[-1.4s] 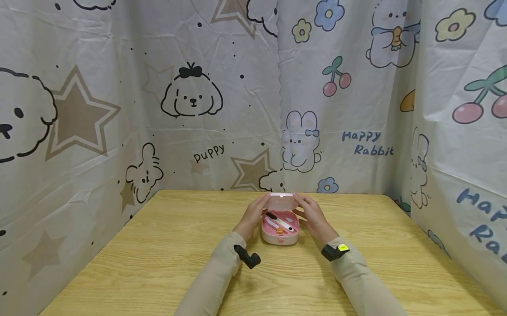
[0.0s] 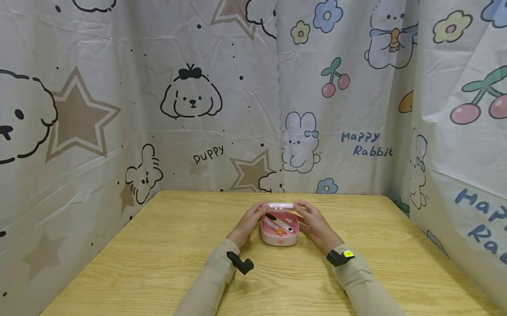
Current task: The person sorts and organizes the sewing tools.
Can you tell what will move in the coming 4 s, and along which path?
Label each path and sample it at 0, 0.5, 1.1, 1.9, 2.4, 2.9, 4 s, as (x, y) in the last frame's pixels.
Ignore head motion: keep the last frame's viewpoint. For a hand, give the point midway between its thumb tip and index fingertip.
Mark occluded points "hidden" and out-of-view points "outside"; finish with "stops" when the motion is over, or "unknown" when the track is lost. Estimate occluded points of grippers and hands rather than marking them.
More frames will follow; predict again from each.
pale pink sewing box lid: (280, 206) (280, 210) (280, 215) (280, 219) stops
left hand: (268, 202) (268, 206) (268, 211) (268, 215) stops
right hand: (292, 203) (292, 206) (291, 212) (290, 216) stops

